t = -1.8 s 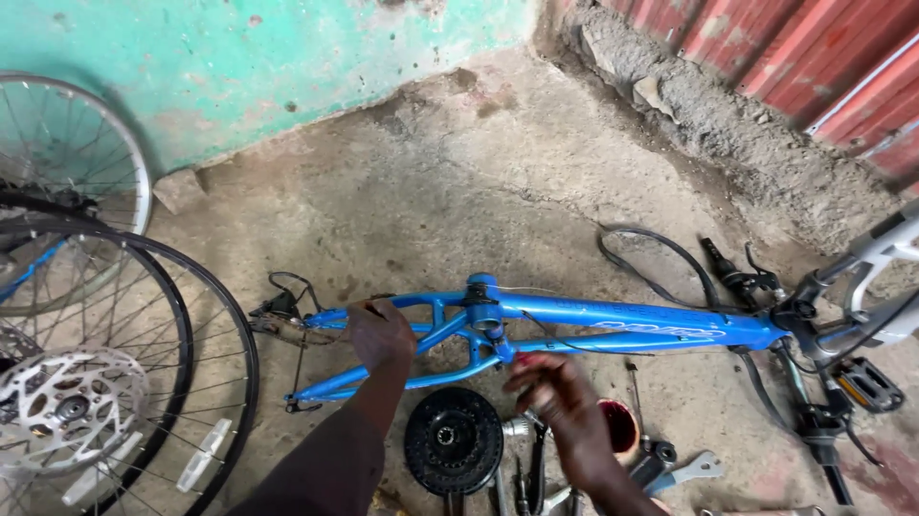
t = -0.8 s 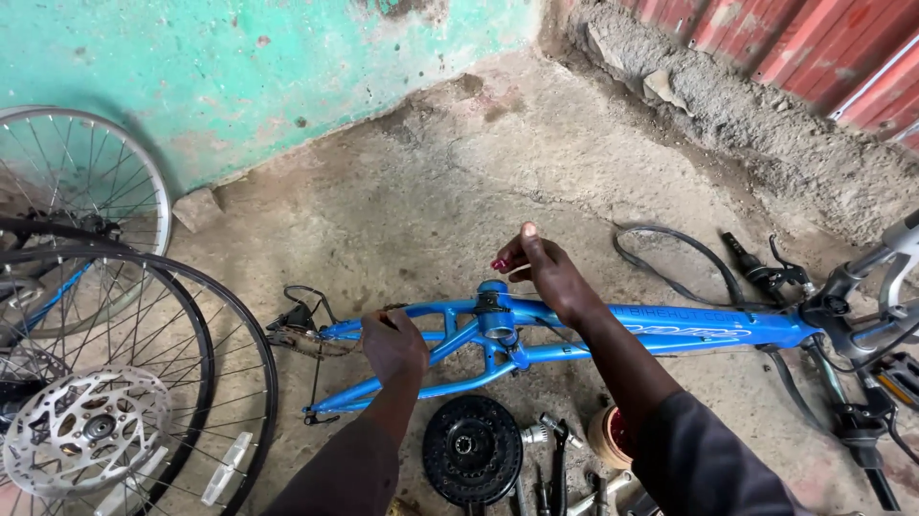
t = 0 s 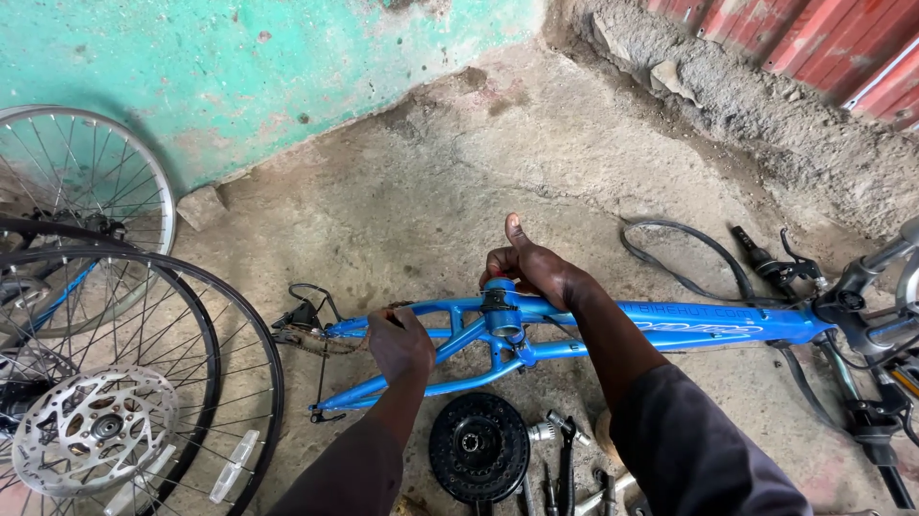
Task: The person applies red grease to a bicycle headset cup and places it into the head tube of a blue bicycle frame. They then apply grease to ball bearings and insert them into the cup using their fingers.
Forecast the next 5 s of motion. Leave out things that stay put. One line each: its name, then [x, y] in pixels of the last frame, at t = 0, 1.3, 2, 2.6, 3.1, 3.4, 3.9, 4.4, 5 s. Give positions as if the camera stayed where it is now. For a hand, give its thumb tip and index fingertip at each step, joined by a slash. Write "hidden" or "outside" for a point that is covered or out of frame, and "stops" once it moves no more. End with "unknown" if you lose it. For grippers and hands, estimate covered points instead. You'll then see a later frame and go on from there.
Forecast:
right hand: [515, 208]/[497, 277] [520, 221]/[500, 280] [523, 237]/[497, 285] [522, 237]/[496, 283] [543, 219]/[495, 278] [547, 214]/[497, 277] [538, 268]/[531, 257] [485, 379]/[510, 320] [473, 369]/[499, 325]

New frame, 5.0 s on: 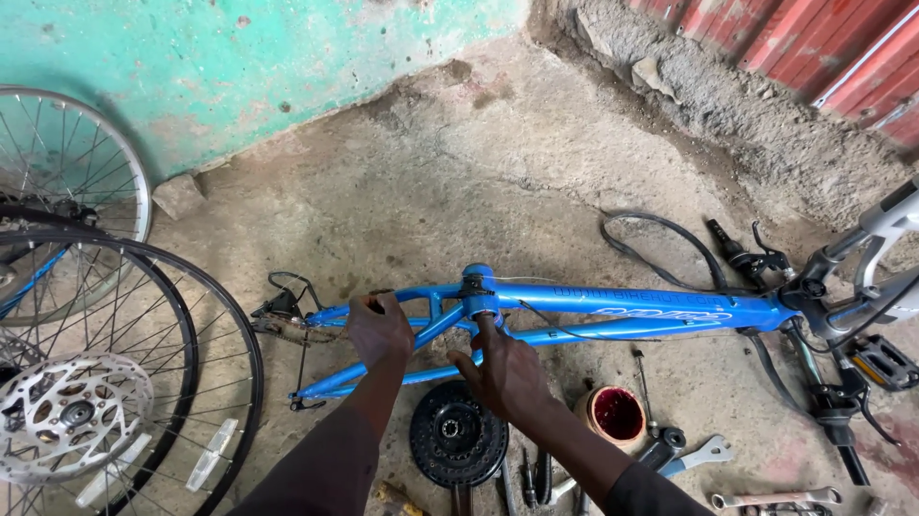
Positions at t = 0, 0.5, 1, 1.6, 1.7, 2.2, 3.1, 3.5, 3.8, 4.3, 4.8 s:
right hand: [454, 358]/[479, 315] [443, 338]/[470, 337] [450, 334]/[460, 321] [485, 314]/[477, 324] [491, 311]/[467, 318] [487, 356]/[476, 319] [585, 440]/[601, 393] [582, 433]/[597, 400] [585, 427]/[606, 404] [605, 387]/[591, 367] [500, 367]/[489, 318]

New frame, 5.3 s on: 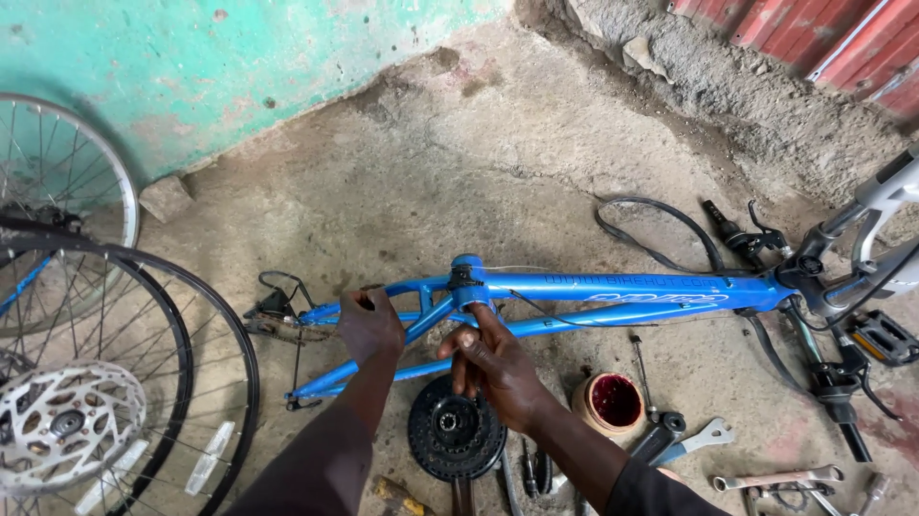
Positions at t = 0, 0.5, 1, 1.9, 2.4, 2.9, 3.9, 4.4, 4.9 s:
right hand: [465, 336]/[470, 294] [518, 318]/[476, 310] [530, 320]/[494, 284] [532, 307]/[474, 305] [533, 332]/[485, 305] [443, 352]/[488, 306] [445, 357]/[498, 310] [458, 356]/[479, 308] [501, 349]/[470, 307]

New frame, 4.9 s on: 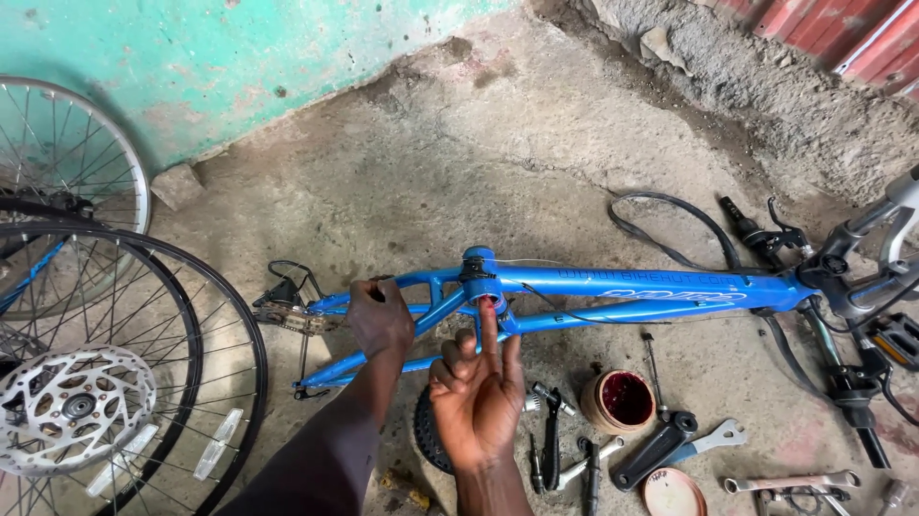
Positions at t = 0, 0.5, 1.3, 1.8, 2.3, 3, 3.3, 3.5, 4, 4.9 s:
small metal bearing cup: [376, 292] [380, 293] [381, 295] [384, 290] [383, 291] [384, 294] [385, 294] [382, 291] [357, 323] [499, 471]
left hand: [386, 282]/[385, 295] [391, 282]/[389, 295] [394, 285]/[390, 296] [395, 281]/[390, 288] [394, 284]/[390, 291] [395, 286]/[391, 292] [397, 287]/[391, 296] [393, 285]/[389, 291] [358, 308]/[357, 311] [481, 457]/[489, 464]
right hand: [516, 339]/[484, 297] [488, 338]/[497, 301] [448, 338]/[487, 297] [474, 325]/[488, 284] [453, 359]/[491, 309] [500, 324]/[494, 295] [502, 303]/[489, 312] [448, 343]/[488, 298] [517, 394]/[506, 321] [660, 414]/[662, 385]

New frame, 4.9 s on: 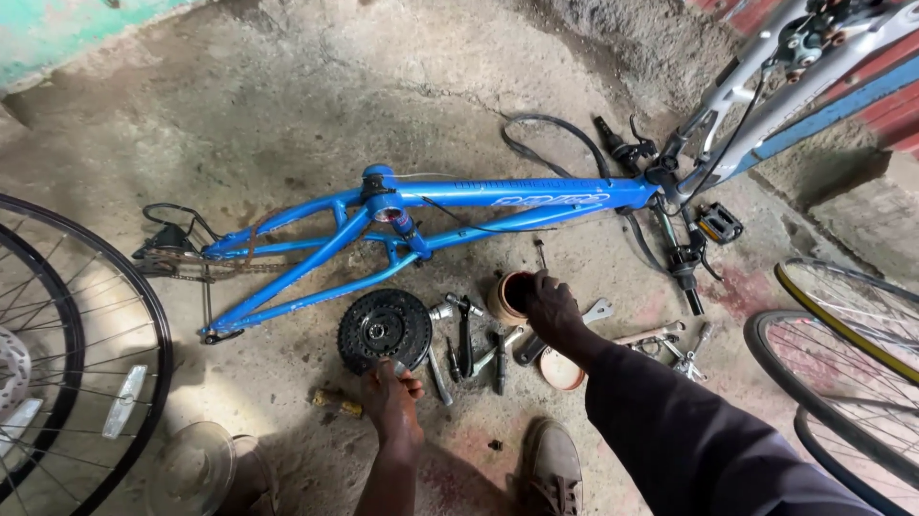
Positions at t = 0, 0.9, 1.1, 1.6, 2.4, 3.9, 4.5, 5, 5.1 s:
small metal bearing cup: [401, 371] [424, 369] [430, 356] [352, 232] [114, 448] [22, 287] outside outside outside
round tan lid with ball bearings: [561, 368] [561, 368] [543, 363] [570, 400] hidden hidden hidden hidden hidden
left hand: [382, 362]/[391, 367] [411, 364]/[424, 370] [418, 349]/[426, 348] [287, 206]/[341, 212] [23, 387]/[104, 387] outside/[49, 212] outside unknown
right hand: [539, 305]/[539, 281] [536, 384]/[564, 322] [535, 383]/[554, 334] [526, 339]/[576, 236] outside/[385, 323] outside/[94, 317] outside/[44, 445] outside outside

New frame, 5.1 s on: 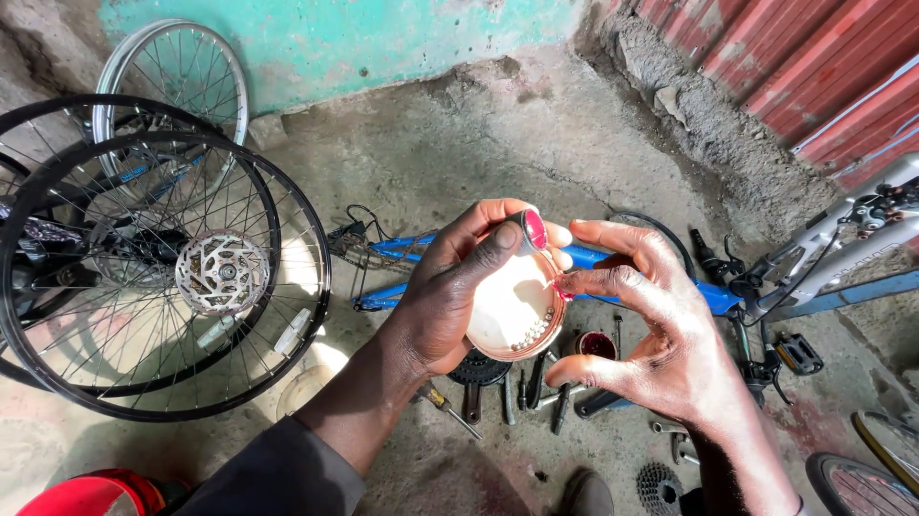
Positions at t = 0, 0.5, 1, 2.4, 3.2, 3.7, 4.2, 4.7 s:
small metal bearing cup: [527, 231] [541, 241] [535, 237] [538, 238] [538, 242] [538, 242] [543, 258] [536, 249]
round tan lid with ball bearings: [514, 305] [522, 312] [519, 306] [519, 308] [521, 311] [519, 314] [517, 327] [513, 321]
left hand: [512, 235]/[532, 216] [524, 243]/[545, 227] [521, 239]/[540, 222] [531, 248]/[544, 222] [528, 249]/[541, 223] [526, 243]/[543, 226] [536, 254]/[557, 248] [526, 250]/[542, 239]
right hand: [549, 382]/[565, 286] [549, 396]/[561, 306] [569, 397]/[607, 280] [593, 398]/[595, 242] [586, 377]/[617, 287] [546, 390]/[569, 300] [528, 407]/[535, 323] [539, 395]/[549, 319]

